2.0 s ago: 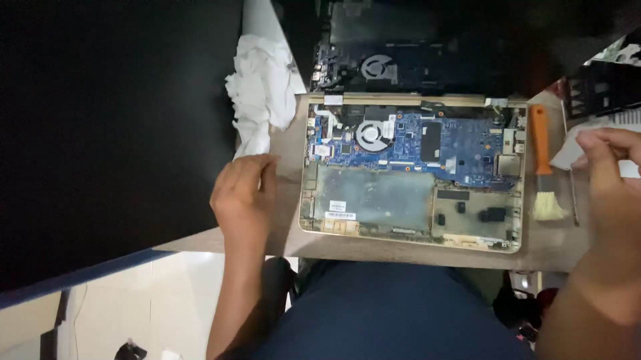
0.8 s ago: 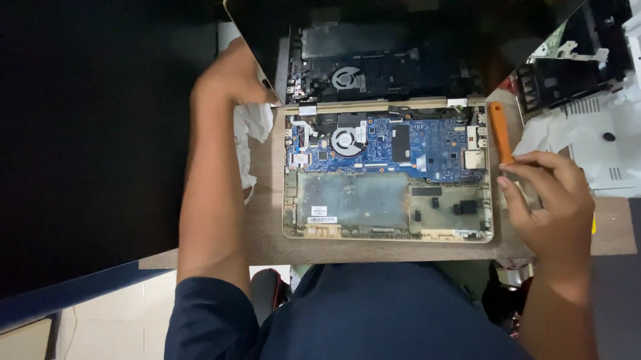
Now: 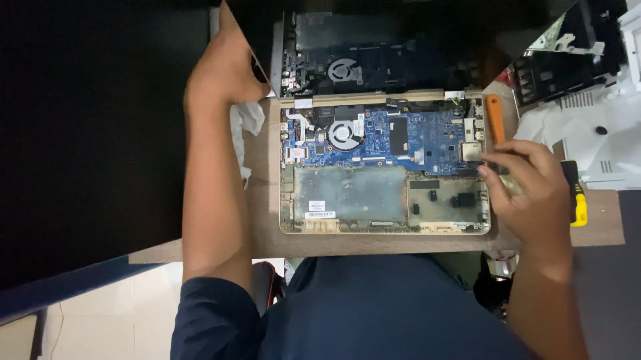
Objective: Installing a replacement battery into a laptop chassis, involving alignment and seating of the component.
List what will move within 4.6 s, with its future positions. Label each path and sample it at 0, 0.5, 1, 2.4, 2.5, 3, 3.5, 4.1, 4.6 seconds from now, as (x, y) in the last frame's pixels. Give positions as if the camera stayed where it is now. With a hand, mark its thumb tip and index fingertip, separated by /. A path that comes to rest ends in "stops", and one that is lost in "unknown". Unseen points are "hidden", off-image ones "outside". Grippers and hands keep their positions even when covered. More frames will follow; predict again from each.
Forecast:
black laptop battery: hidden hidden (109, 45) (361, 201) (360, 196) (335, 171) (348, 192) (349, 195) (349, 197)
left hand: (266, 88)/(261, 4) (250, 36)/(249, 18) (118, 11)/(98, 3) (321, 223)/(330, 210) (322, 218)/(327, 209) (322, 208)/(313, 187) (302, 191)/(290, 177) (302, 186)/(296, 164) (300, 187)/(293, 165)
right hand: (486, 167)/(485, 153) (481, 169)/(481, 156) (471, 168)/(473, 153) (390, 169)/(389, 130) (390, 160)/(387, 119) (376, 206)/(366, 172) (391, 174)/(390, 153) (390, 172)/(385, 160) (386, 177)/(385, 162)

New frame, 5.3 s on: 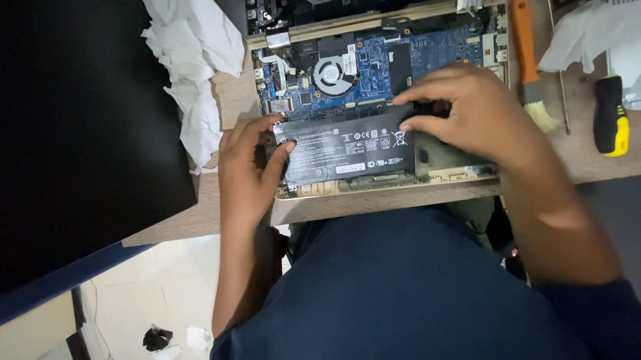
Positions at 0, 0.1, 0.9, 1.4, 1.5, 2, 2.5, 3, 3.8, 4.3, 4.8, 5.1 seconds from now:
left hand: (289, 143)/(279, 120) (289, 142)/(280, 119) (291, 140)/(283, 112) (310, 152)/(296, 126) (319, 154)/(303, 125) (358, 172)/(349, 149) (373, 65)/(375, 43) (384, 68)/(387, 26) (384, 62)/(379, 45) (380, 62)/(377, 37) stops
right hand: (403, 131)/(394, 102) (406, 132)/(396, 102) (406, 146)/(399, 107) (411, 150)/(409, 117) (410, 149)/(410, 113) (411, 38)/(407, 17) (415, 30)/(412, 22) (417, 20)/(413, 14) (415, 25)/(404, 14) (409, 22)/(407, 25) (414, 23)/(404, 28) (410, 26)/(402, 23)

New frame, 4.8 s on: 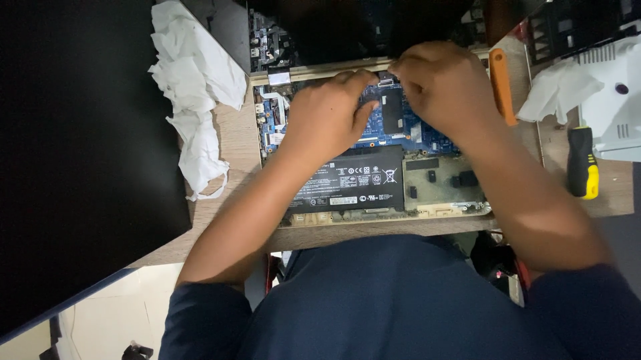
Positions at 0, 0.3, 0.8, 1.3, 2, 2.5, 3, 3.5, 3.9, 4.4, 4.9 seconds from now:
left hand: (373, 103)/(371, 80) (371, 104)/(371, 80) (375, 105)/(372, 77) (378, 107)/(373, 76) (372, 107)/(367, 83) (380, 114)/(380, 93) (379, 117)/(383, 91) (377, 120)/(380, 86) (372, 127)/(369, 89) (239, 110)/(249, 105) (261, 122)/(278, 103)
right hand: (404, 71)/(395, 74) (400, 73)/(394, 70) (396, 76)/(389, 62) (402, 80)/(393, 68) (396, 71)/(397, 76) (399, 75)/(392, 75) (408, 77)/(391, 74) (409, 77)/(392, 74) (414, 81)/(399, 83) (412, 91)/(398, 76) (409, 87)/(399, 73)

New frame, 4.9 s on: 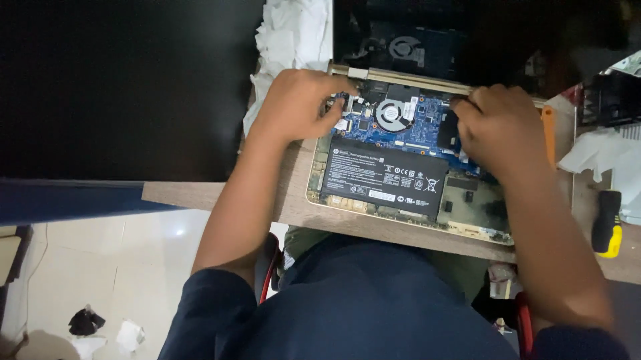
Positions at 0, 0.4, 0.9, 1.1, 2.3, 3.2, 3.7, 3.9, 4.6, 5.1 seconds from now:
left hand: (335, 101)/(354, 91) (352, 108)/(373, 100) (376, 113)/(398, 95) (373, 114)/(393, 98) (380, 109)/(400, 98) (377, 106)/(386, 101) (372, 113)/(382, 106) (372, 119)/(380, 109) (373, 114)/(374, 107) (378, 114)/(377, 104)
right hand: (466, 115)/(461, 100) (465, 119)/(458, 102) (459, 125)/(457, 103) (462, 124)/(455, 103) (454, 108)/(451, 97) (427, 111)/(418, 99) (433, 118)/(423, 109) (425, 125)/(426, 120) (426, 130)/(407, 110) (509, 114)/(515, 111)

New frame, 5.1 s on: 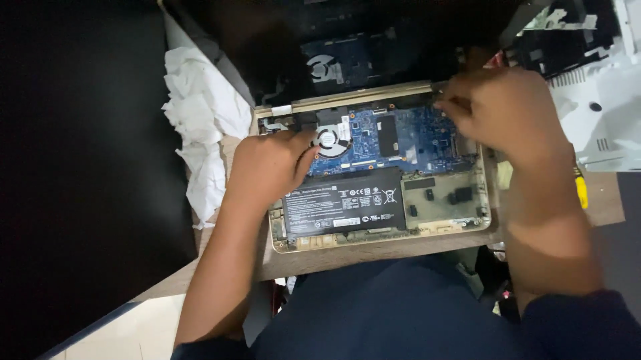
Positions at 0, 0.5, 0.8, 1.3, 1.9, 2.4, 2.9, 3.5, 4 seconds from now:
right hand: (440, 104)/(445, 98) (464, 96)/(451, 87) (453, 105)/(435, 90) (453, 109)/(444, 107) (458, 104)/(439, 108) (457, 100)/(447, 107) (454, 105)/(443, 110) (454, 108)/(447, 110) (458, 109)/(451, 113)

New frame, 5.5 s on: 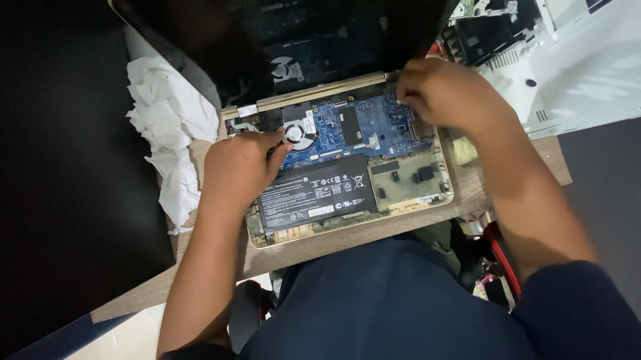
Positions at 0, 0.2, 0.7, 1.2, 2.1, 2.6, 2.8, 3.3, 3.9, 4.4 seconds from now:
left hand: (286, 147)/(283, 130) (286, 147)/(284, 131) (289, 146)/(284, 135) (290, 145)/(284, 137) (286, 142)/(282, 136) (289, 143)/(283, 136) (292, 143)/(284, 133) (292, 144)/(285, 133) (292, 149)/(280, 128) (306, 155)/(299, 124)
right hand: (410, 99)/(402, 97) (410, 100)/(404, 103) (400, 102)/(405, 102) (410, 99)/(414, 95) (410, 89)/(410, 87) (423, 85)/(423, 80) (415, 95)/(417, 90) (407, 99)/(411, 99) stops

